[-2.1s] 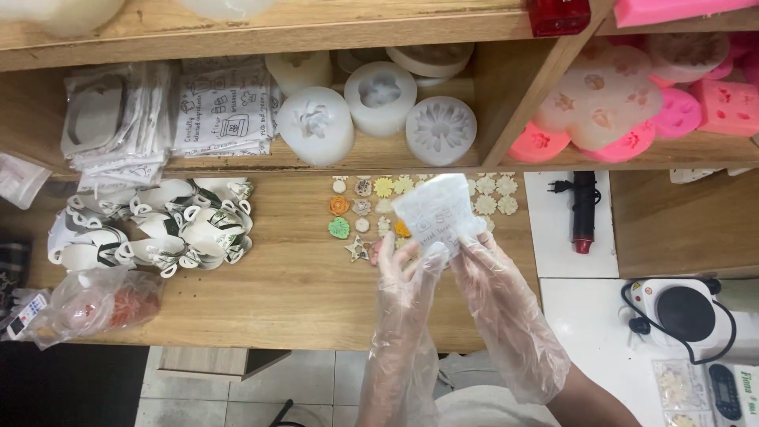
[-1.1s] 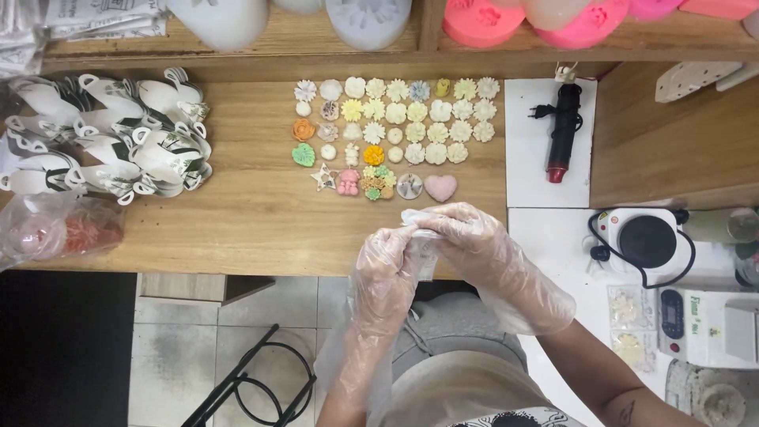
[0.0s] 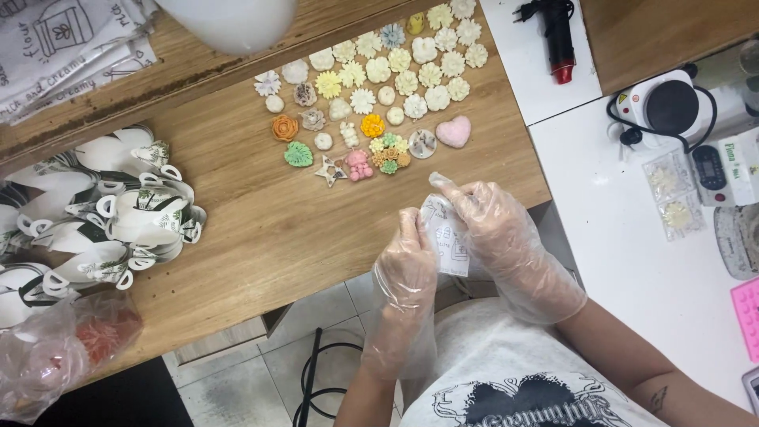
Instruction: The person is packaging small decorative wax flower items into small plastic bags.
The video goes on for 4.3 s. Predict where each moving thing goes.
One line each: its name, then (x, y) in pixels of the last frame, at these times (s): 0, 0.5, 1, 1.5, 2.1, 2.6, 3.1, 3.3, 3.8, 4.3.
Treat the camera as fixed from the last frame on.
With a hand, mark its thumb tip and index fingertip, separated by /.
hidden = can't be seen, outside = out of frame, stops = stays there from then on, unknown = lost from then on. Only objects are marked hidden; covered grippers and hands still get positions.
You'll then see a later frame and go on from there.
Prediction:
small printed plastic bag: (446, 237) (440, 243) (447, 251) (446, 207) (440, 199) (450, 193) (446, 190) (452, 188) (436, 199) (436, 190)
left hand: (419, 216)/(415, 212) (414, 221)/(409, 220) (422, 220)/(417, 217) (436, 205)/(418, 183) (398, 176)/(416, 149) (409, 171)/(425, 162) (402, 176)/(421, 169) (409, 181)/(419, 171) (419, 199)/(415, 183) (394, 179)/(390, 149)
right hand: (457, 212)/(436, 177) (473, 185)/(456, 157) (480, 231)/(454, 202) (472, 209)/(468, 200) (470, 226)/(475, 210) (486, 201)/(518, 186) (491, 238)/(495, 204) (490, 223)/(501, 183) (483, 220)/(485, 193) (464, 231)/(460, 202)

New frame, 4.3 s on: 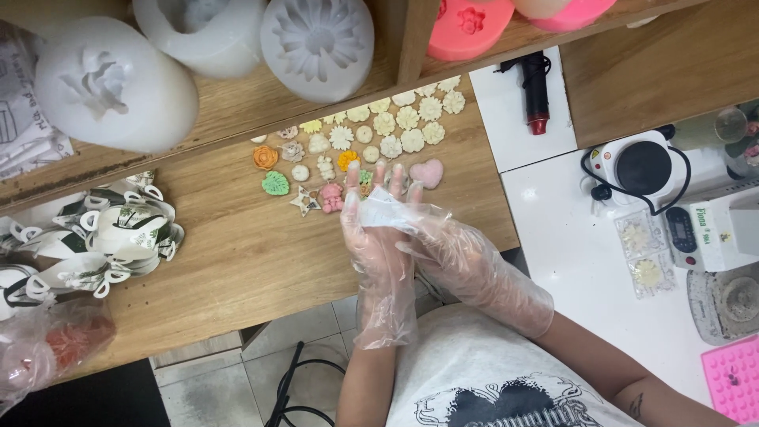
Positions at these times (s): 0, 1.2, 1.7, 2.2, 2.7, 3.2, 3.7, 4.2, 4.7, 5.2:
small printed plastic bag: (388, 213) (376, 254) (358, 252) (357, 247) (359, 245) (353, 237) (362, 236) (368, 227) (369, 225) (370, 232)
cream wax flower: (431, 108) (431, 108) (431, 108) (431, 108) (438, 101) (439, 202) (403, 265) (395, 266) (397, 264) (404, 281)
left hand: (349, 201)/(351, 172) (350, 237)/(362, 223) (320, 240)/(332, 227) (317, 236)/(329, 221) (320, 233)/(332, 219) (313, 223)/(325, 217) (320, 219)/(337, 203) (333, 215)/(340, 195) (344, 217)/(345, 195) (348, 226)/(338, 205)
right hand: (412, 255)/(403, 227) (382, 304)/(366, 262) (450, 123)/(461, 97) (423, 112)/(441, 87) (426, 113)/(441, 94) (445, 178)/(436, 176) (420, 245)/(414, 239) (418, 252)/(409, 242) (419, 252)/(411, 239) (426, 265)/(404, 236)

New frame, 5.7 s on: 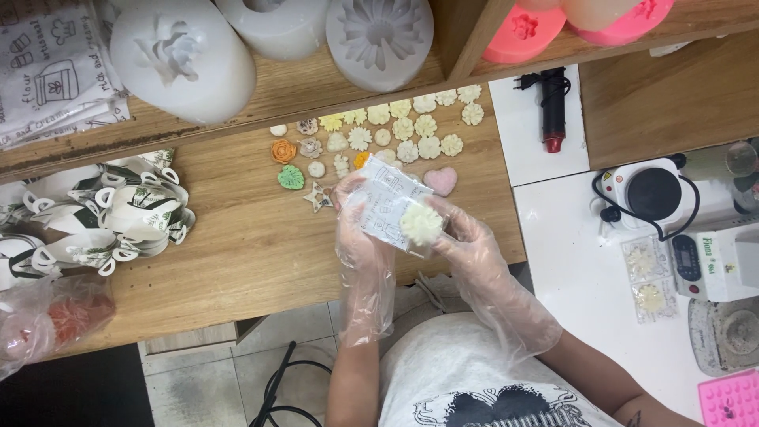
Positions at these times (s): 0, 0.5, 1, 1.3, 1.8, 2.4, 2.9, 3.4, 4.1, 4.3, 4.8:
small printed plastic bag: (394, 204) (399, 190) (390, 191) (388, 190) (383, 193) (414, 218) (449, 224) (459, 246) (451, 233) stops
cream wax flower: (421, 223) (420, 204) (403, 199) (393, 196) (384, 197) (417, 214) (454, 222) hidden hidden hidden hidden
left hand: (361, 202)/(360, 177) (354, 186)/(357, 152) (356, 189)/(355, 152) (361, 193)/(386, 161) (400, 200)/(404, 175) (404, 226)/(425, 199) (407, 250)/(407, 191) (421, 228)/(420, 201) (422, 235)/(417, 203) (420, 226)/(413, 199) (402, 226)/(410, 209)
right hand: (431, 239)/(427, 201) (431, 227)/(436, 193) (428, 215)/(432, 202) (419, 214)/(417, 197) (422, 225)/(408, 196) (460, 243)/(444, 222) (475, 204)/(476, 201) (465, 201)/(450, 195) (464, 210)/(449, 192) (466, 205)/(451, 188) (477, 197)/(471, 196)

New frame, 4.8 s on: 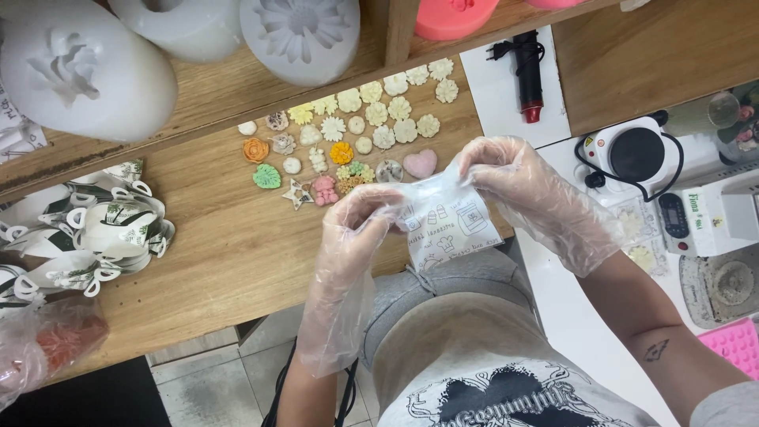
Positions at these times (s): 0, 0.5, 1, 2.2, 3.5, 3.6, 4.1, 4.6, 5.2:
small printed plastic bag: (446, 218) (437, 201) (485, 214) (731, 341) (744, 336) (740, 327) (651, 255) (656, 246) (654, 260)
cream wax flower: hidden hidden hidden (731, 347) (742, 334) (738, 326) (651, 254) (656, 245) (654, 260)
left hand: (390, 215)/(397, 196) (406, 219)/(408, 209) (411, 216)/(413, 190) (574, 328)/(578, 303) (551, 310)/(536, 293) (547, 308)/(532, 291) (538, 300)/(525, 286) (538, 296)/(523, 281) (518, 304)/(504, 280)
right hand: (467, 178)/(461, 177) (447, 174)/(451, 178) (468, 219)/(463, 189) (595, 309)/(584, 301) (644, 318)/(633, 319) (636, 311)/(626, 310) (568, 242)/(559, 249) (575, 237)/(569, 244) (593, 243)/(583, 253)

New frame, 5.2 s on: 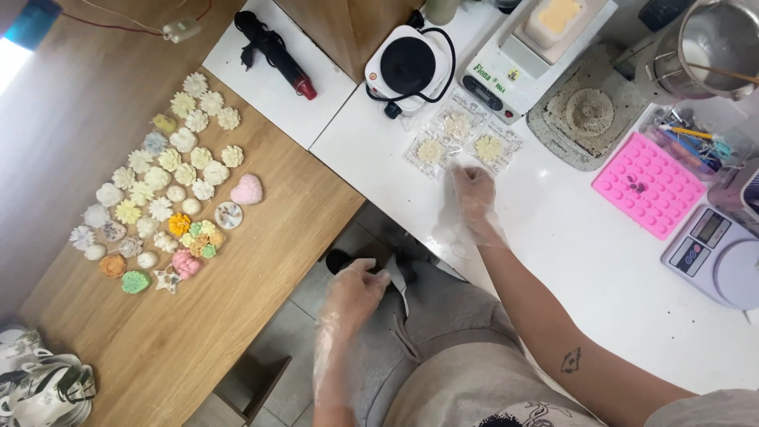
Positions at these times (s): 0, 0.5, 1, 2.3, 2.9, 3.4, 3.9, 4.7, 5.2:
right hand: (455, 164)/(458, 176) (397, 207)/(401, 213) (298, 227)/(313, 230) outside outside outside outside (11, 364)/(2, 363) (64, 366)/(50, 361)

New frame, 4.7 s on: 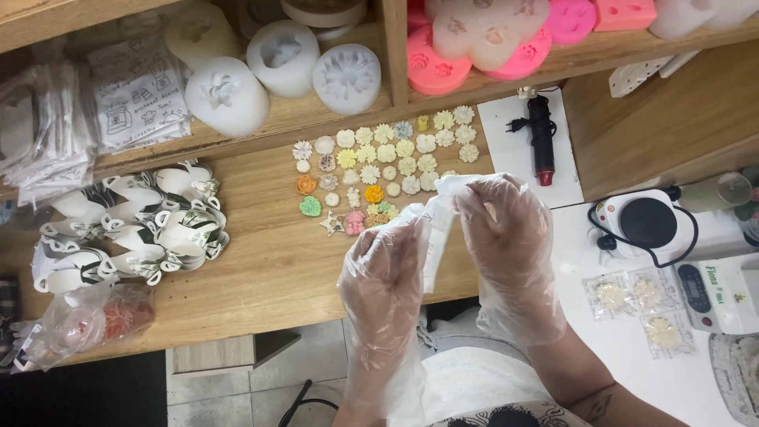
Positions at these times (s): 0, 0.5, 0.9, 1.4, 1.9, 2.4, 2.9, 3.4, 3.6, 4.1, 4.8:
small printed plastic bag: (436, 231) (437, 243) (427, 277) (416, 269) (402, 271) (393, 239) (382, 239) (383, 237) (386, 235) (412, 232) (434, 231)
left hand: (420, 235)/(416, 216) (426, 229)/(421, 222) (407, 245)/(405, 242) (407, 243)/(407, 237) (402, 242)/(405, 242) (333, 243)/(346, 215) (369, 231)/(375, 207) (378, 237)/(382, 209) (378, 226)/(379, 198) (404, 233)/(421, 210) (405, 217)/(412, 214)
right hand: (465, 194)/(470, 191) (443, 212)/(449, 204) (448, 199)/(444, 204) (449, 238)/(438, 207) (445, 268)/(433, 239) (426, 251)/(433, 231) (412, 263)/(403, 243) (417, 256)/(405, 250) (418, 252)/(418, 244) (439, 255)/(428, 237) (512, 129)/(522, 113)

